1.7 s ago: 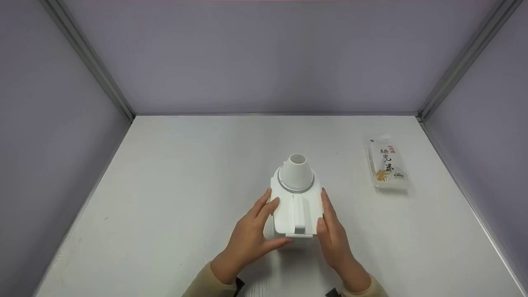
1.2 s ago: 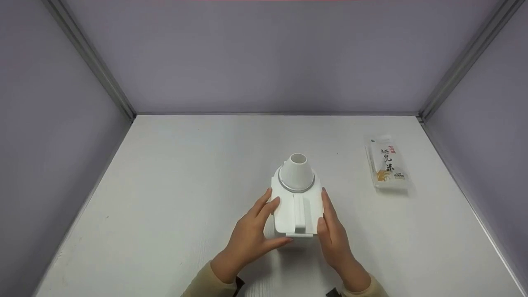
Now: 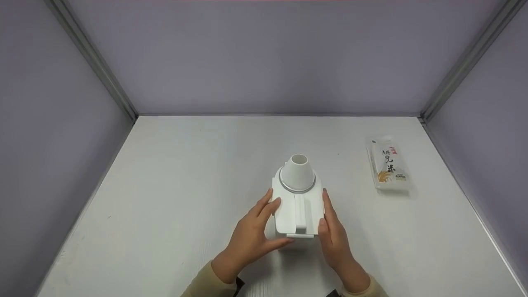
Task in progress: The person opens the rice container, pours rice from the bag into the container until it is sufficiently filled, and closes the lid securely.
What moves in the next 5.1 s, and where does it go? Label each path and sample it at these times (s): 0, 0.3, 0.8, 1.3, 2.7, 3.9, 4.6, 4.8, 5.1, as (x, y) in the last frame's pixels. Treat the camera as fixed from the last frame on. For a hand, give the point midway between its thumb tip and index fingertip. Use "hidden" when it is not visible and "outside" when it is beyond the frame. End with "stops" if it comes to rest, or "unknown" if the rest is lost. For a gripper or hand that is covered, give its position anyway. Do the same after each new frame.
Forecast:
right hand: (321, 204) (321, 204) (320, 204) (321, 204) (321, 204) (311, 209) stops

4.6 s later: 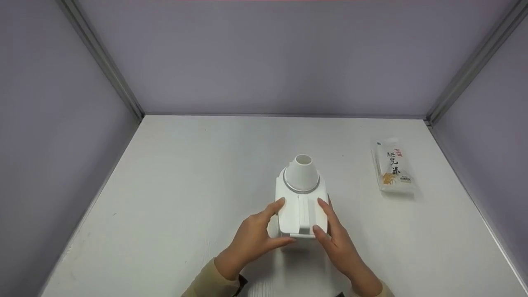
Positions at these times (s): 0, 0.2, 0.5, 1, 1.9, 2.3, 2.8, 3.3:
rice container with white spouted lid: (301, 205) (301, 205) (301, 200) (301, 191) (300, 178) (299, 174) (298, 169) hidden
left hand: (288, 219) (289, 219) (288, 214) (289, 205) (288, 191) (288, 186) (288, 180) unknown
right hand: (314, 210) (313, 211) (314, 206) (313, 199) (312, 184) (312, 179) (312, 173) unknown

